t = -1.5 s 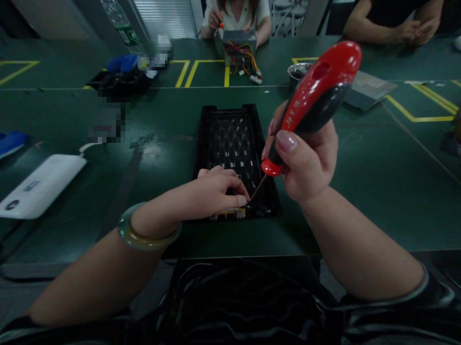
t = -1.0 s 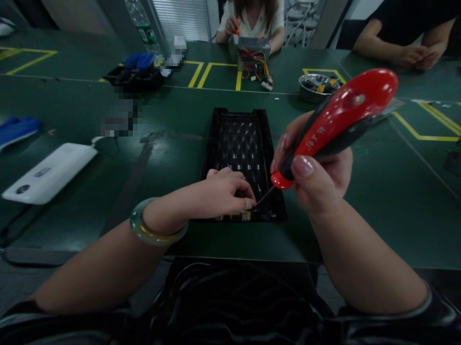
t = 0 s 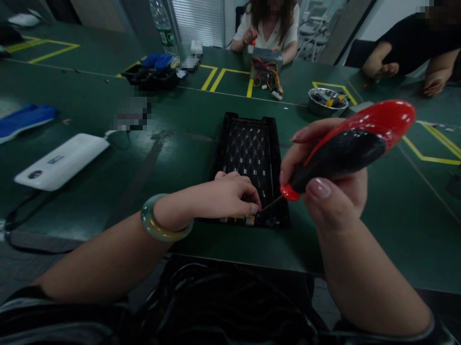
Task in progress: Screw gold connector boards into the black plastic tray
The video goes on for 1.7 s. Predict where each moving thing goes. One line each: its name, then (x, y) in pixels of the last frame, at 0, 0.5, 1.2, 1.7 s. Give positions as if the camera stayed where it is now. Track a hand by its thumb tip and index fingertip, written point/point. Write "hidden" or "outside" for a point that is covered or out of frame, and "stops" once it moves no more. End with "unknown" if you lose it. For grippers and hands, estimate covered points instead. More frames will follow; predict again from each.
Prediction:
red and black screwdriver: (339, 153) (380, 151) (264, 165) (255, 172)
left hand: (259, 209)/(257, 211) (261, 208)/(257, 211) (249, 154)/(246, 160) (233, 143)/(234, 142)
right hand: (308, 182)/(298, 154) (422, 129)/(434, 103) (270, 167)/(252, 159) (268, 174)/(246, 172)

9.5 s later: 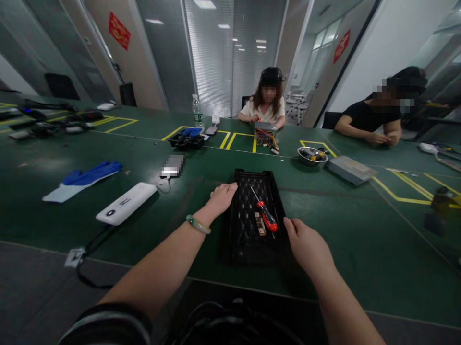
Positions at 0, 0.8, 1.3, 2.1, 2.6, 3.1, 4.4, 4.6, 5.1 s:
red and black screwdriver: (264, 212) (268, 200) (272, 195) (271, 195) (272, 195) (272, 195) (294, 200) (300, 202) (286, 207)
gold connector board: (260, 223) (260, 223) (260, 223) (265, 224) (263, 223) (257, 257) (243, 192) (245, 197) (255, 218)
left hand: (235, 185)/(237, 186) (244, 190)/(240, 180) (246, 253)/(237, 250) (264, 224)/(267, 221) (264, 220)/(261, 222) (257, 249)/(254, 253) (239, 198)/(242, 193) (242, 203)/(242, 198) (249, 220)/(250, 218)
right hand: (288, 219)/(287, 228) (270, 207)/(268, 191) (274, 200)/(272, 190) stops

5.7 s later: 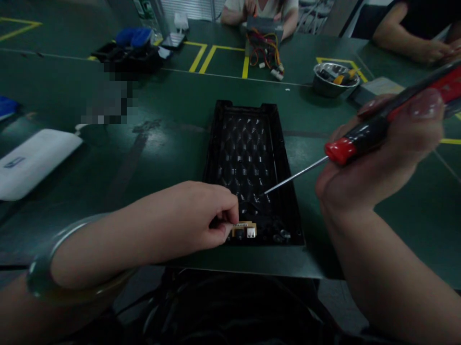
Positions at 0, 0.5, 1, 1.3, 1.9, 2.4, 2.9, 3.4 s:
red and black screwdriver: (375, 129) (332, 130) (328, 132) (325, 134) (327, 133) (341, 134) (317, 142) (293, 152)
left hand: (224, 226)/(232, 228) (227, 226)/(234, 232) (231, 225)/(233, 232) (233, 227)/(232, 233) (233, 218)/(233, 223) (235, 208)/(245, 205) (221, 210)/(225, 220) (220, 211)/(219, 215)
right hand: (426, 97)/(365, 115) (340, 118)/(313, 131) (334, 117)/(308, 132) (329, 117)/(306, 133) (335, 118)/(308, 132) (366, 114)/(318, 130) (329, 130)/(299, 139) (282, 154)/(269, 155)

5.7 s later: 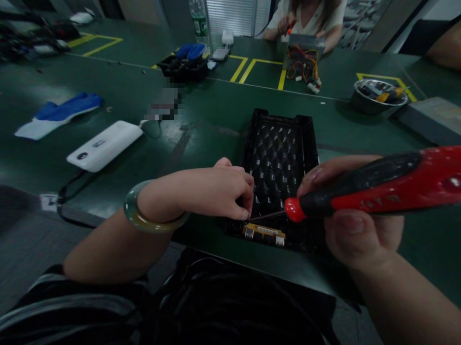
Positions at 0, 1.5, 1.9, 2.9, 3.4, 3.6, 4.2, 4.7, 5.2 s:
red and black screwdriver: (364, 190) (378, 186) (376, 188) (331, 162) (414, 145) (421, 146) (427, 145) (433, 146) (449, 148)
left hand: (247, 212)/(244, 218) (250, 214)/(245, 219) (250, 215)/(247, 218) (254, 184)/(256, 185) (266, 199)/(270, 196) (273, 195)/(270, 189) (275, 196)/(278, 194) (278, 191)/(281, 194) (282, 181)/(278, 186)
right hand: (326, 217)/(320, 204) (295, 231)/(363, 102) (295, 236)/(324, 149) (295, 184)/(331, 132) (378, 145)/(425, 113) (386, 143)/(437, 113) (404, 141)/(436, 118) (417, 140)/(455, 116) (412, 146)/outside

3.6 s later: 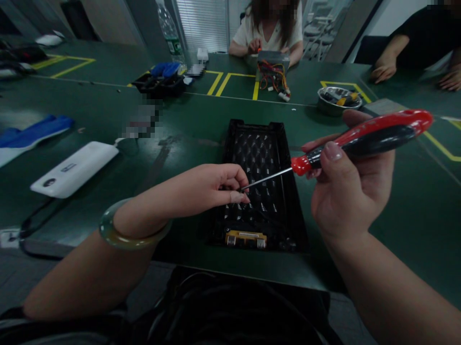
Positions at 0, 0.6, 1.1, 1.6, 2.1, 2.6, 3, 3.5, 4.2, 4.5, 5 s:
red and black screwdriver: (346, 147) (354, 145) (358, 145) (363, 147) (351, 148) (334, 150) (332, 149) stops
left hand: (248, 200)/(246, 194) (249, 201)/(253, 198) (250, 196)/(253, 199) (254, 186)/(253, 191) (239, 180)/(241, 180) (250, 175)/(251, 173) (255, 174)/(253, 174) (258, 188)/(260, 186) (266, 229)/(270, 229) (268, 215)/(266, 214) (267, 214)/(273, 218)
right hand: (322, 147)/(352, 120) (338, 143)/(357, 123) (346, 142)/(368, 121) (339, 148)/(375, 123) (319, 152)/(353, 124) (304, 157)/(335, 128) (301, 157)/(331, 128) (299, 161)/(328, 131) (305, 154)/(327, 129) (305, 153)/(324, 131) (304, 153)/(324, 132)

